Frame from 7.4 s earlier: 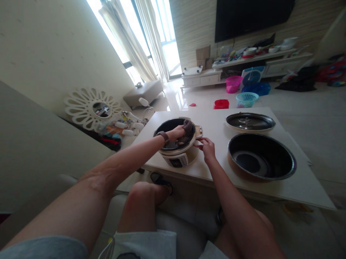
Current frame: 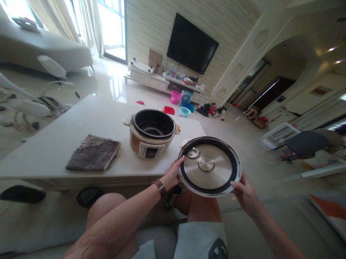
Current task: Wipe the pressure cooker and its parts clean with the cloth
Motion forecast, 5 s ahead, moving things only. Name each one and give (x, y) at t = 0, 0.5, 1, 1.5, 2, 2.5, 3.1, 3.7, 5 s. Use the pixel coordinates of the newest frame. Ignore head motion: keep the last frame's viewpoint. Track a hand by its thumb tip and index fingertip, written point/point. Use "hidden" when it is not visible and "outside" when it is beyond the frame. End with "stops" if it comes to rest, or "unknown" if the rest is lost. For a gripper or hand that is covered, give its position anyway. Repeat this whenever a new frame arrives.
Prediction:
pressure cooker lid: (209, 166) (210, 169) (173, 139) (146, 117) (150, 121) (151, 122) (153, 122) (153, 123) (160, 121)
left hand: (185, 156)/(189, 159) (181, 155)/(187, 161) (155, 138)/(158, 142) (126, 128)/(124, 124) (132, 129)/(130, 125) (135, 130)/(131, 127) stops

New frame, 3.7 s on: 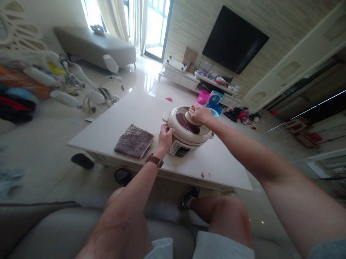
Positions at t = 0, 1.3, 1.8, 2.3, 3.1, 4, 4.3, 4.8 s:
grey-brown cloth: (134, 141) (134, 141) (137, 141) (153, 152) (182, 173) (183, 154) (180, 155) (161, 128)
pressure cooker lid: (190, 123) (195, 122) (198, 122) stops
right hand: (187, 111)/(194, 110) (195, 114)/(197, 111) (200, 137)/(197, 132) (199, 157)/(197, 156) (188, 166)/(185, 159) (203, 153)/(199, 148) (200, 152)/(198, 149) (206, 149)/(200, 147)

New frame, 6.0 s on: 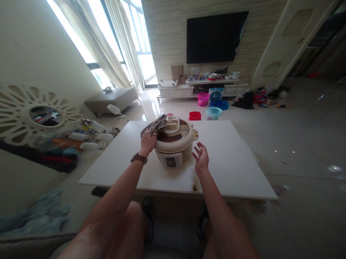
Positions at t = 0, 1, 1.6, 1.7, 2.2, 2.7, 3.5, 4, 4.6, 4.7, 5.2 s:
grey-brown cloth: (154, 127) (157, 129) (157, 131) (155, 130) (160, 139) (169, 147) (155, 146) (160, 139) (162, 142) (154, 138) (162, 161)
left hand: (157, 132)/(157, 127) (162, 136)/(163, 133) (162, 142)/(163, 130) (157, 141)/(157, 131) (165, 148)/(163, 139) (172, 158)/(172, 150) (161, 154)/(161, 148) (165, 148)/(156, 136) (166, 149)/(163, 141) (158, 145)/(155, 140) (163, 161)/(162, 159)
right hand: (201, 147)/(198, 143) (206, 150)/(202, 147) (205, 152)/(200, 149) (203, 151)/(199, 148) (187, 150)/(187, 143) (191, 147)/(191, 141) (190, 149)/(189, 143) stops

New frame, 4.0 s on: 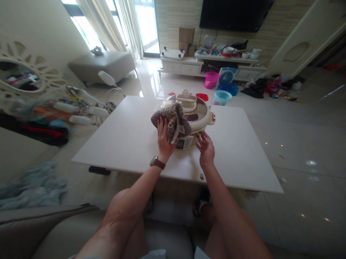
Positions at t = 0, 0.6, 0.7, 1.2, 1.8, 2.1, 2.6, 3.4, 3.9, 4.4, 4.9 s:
grey-brown cloth: (171, 122) (173, 125) (163, 119) (168, 147) (176, 153) (177, 146) (158, 136) (161, 135) stops
left hand: (176, 133)/(166, 118) (177, 135)/(174, 124) (167, 129)/(163, 122) (170, 146)/(169, 144) (171, 150)/(174, 146) (176, 148)/(173, 144) (158, 138)/(157, 135) (161, 137)/(161, 134) stops
right hand: (207, 138)/(203, 131) (208, 138)/(203, 132) (208, 138)/(203, 132) (207, 138)/(203, 132) (208, 137)/(203, 132) (207, 138)/(202, 132) (190, 140)/(194, 141) (188, 140)/(193, 142) (188, 140)/(193, 143) (187, 143)/(192, 144) (187, 145)/(191, 145)

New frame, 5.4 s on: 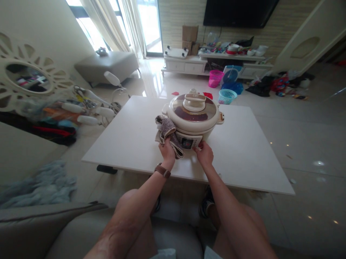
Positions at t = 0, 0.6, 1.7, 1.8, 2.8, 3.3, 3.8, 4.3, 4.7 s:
grey-brown cloth: (168, 135) (168, 130) (189, 120) (181, 114) (170, 142) stops
left hand: (167, 136)/(167, 134) (168, 133)/(169, 130) (193, 132)/(194, 116) (182, 124)/(180, 112) (174, 144)/(173, 142) stops
right hand: (194, 147)/(198, 147) (189, 147)/(193, 151) (190, 158)/(192, 159) (191, 158)/(192, 160) (203, 140)/(209, 131) (202, 141)/(208, 131) stops

